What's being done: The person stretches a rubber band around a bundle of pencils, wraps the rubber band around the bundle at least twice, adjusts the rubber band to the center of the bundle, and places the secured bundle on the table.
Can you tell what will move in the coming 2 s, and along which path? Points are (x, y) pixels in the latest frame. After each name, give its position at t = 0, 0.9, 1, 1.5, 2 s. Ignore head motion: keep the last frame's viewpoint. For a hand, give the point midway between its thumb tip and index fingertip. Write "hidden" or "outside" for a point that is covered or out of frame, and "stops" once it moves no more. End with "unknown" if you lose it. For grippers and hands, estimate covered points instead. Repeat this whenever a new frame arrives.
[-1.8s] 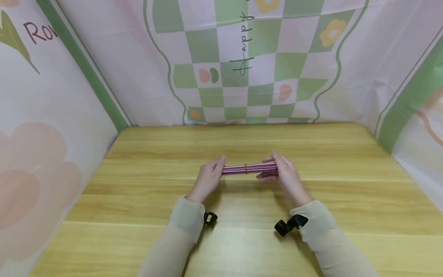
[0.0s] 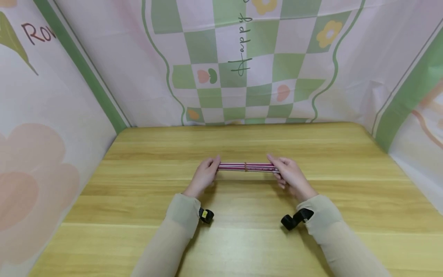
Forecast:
rubber-banded bundle of pink pencils: (246, 167) (245, 173) (245, 174) stops
left hand: (228, 163) (230, 171) (230, 172) stops
right hand: (279, 162) (275, 169) (275, 170) stops

